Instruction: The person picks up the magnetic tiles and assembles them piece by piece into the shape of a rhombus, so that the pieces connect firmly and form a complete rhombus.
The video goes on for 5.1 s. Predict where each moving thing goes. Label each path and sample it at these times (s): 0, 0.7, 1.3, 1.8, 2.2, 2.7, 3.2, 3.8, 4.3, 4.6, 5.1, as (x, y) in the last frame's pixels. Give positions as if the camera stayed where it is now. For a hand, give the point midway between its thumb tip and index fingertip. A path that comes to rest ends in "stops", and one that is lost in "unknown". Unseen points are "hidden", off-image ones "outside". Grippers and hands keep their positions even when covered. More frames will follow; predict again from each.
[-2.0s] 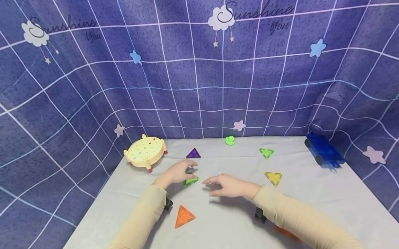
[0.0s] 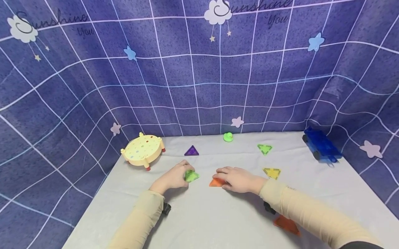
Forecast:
green triangular magnetic tile: (191, 176) (196, 173) (203, 172) (209, 171) (214, 170) (216, 168) (219, 166) (222, 164) stops
orange triangular magnetic tile: (217, 182) (224, 176) (224, 174) (224, 174) (223, 173) (223, 173) (223, 173) (224, 175) (224, 175) (224, 174) (224, 171)
left hand: (187, 178) (190, 172) (197, 170) (203, 168) (208, 167) (211, 164) (215, 165) (218, 165) (216, 165) (205, 158) (188, 149)
right hand: (214, 182) (221, 175) (223, 174) (222, 173) (222, 172) (222, 172) (222, 171) (223, 173) (221, 174) (221, 173) (222, 170)

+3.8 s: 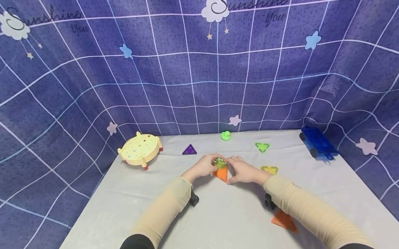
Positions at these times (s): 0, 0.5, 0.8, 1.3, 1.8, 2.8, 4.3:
purple triangular magnetic tile: (190, 150) (190, 150) (190, 150) (191, 149) (192, 149) (198, 163) (210, 164)
left hand: (216, 164) (214, 164) (202, 157) (186, 148) (187, 151) (196, 165) (209, 167)

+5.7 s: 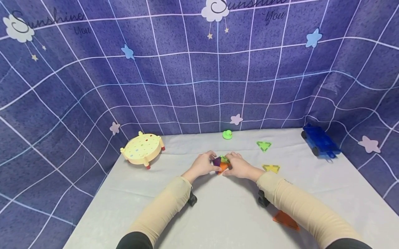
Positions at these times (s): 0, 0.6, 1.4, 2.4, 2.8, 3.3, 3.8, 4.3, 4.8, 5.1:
green triangular magnetic tile: (224, 160) (223, 159) (208, 160) stops
orange triangular magnetic tile: (223, 167) (223, 167) (209, 167) stops
purple triangular magnetic tile: (217, 162) (216, 164) (203, 165) (200, 166) stops
yellow triangular magnetic tile: (271, 169) (271, 169) hidden (271, 170) (270, 169) (263, 169) (245, 171) stops
left hand: (215, 162) (214, 166) (202, 167) (198, 168) (190, 178) (200, 190) (210, 190) (211, 190) (220, 186) (225, 177)
right hand: (220, 167) (221, 166) (234, 161) (260, 160) (263, 168) (257, 169) (240, 171) (244, 170) (257, 183) (265, 193)

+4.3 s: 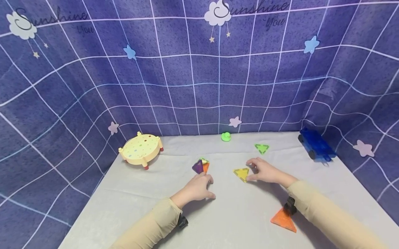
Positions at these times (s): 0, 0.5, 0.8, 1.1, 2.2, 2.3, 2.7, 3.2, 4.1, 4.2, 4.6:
orange triangular magnetic tile: (284, 220) (284, 220) (284, 220) (284, 220) (277, 207) (277, 206) (271, 189) (260, 173) (250, 161) (247, 161) (240, 163)
left hand: (210, 191) (219, 187) (224, 178) (229, 172) (237, 173) (237, 173) (237, 175) (238, 176) (234, 172) stops
right hand: (242, 172) (256, 185) (263, 194) (269, 208) (274, 209) (274, 208) (268, 191) (257, 174) (245, 159) (244, 158) (237, 160)

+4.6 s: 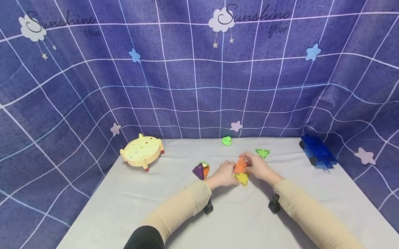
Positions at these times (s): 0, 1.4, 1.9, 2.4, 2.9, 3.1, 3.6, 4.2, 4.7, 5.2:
green triangular magnetic tile: (262, 153) (262, 153) (262, 153) (262, 152) (262, 156) (261, 159) (257, 167) (253, 170) stops
right hand: (238, 163) (242, 169) (248, 166) (259, 151) (259, 155) (257, 159) (251, 168) (248, 170) (245, 168) (242, 167)

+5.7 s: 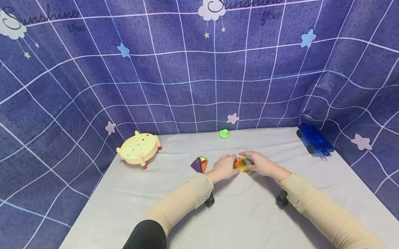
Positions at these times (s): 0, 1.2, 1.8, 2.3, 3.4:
green triangular magnetic tile: (203, 158) (203, 158) (206, 160) (216, 161) (214, 162)
orange triangular magnetic tile: (204, 165) (204, 165) (208, 166) (219, 168) (219, 167)
purple triangular magnetic tile: (197, 165) (197, 165) (201, 166) (214, 168) (214, 167)
yellow triangular magnetic tile: (241, 167) (241, 168) (241, 172) (230, 169) (223, 168)
orange triangular magnetic tile: (238, 163) (237, 164) (239, 165) (231, 162) (225, 160)
green triangular magnetic tile: (246, 163) (249, 165) (247, 169) (236, 168) (226, 166)
left hand: (234, 166) (187, 178) (199, 166) (210, 167) (212, 166)
right hand: (238, 160) (241, 167) (240, 170) (231, 169) (224, 164)

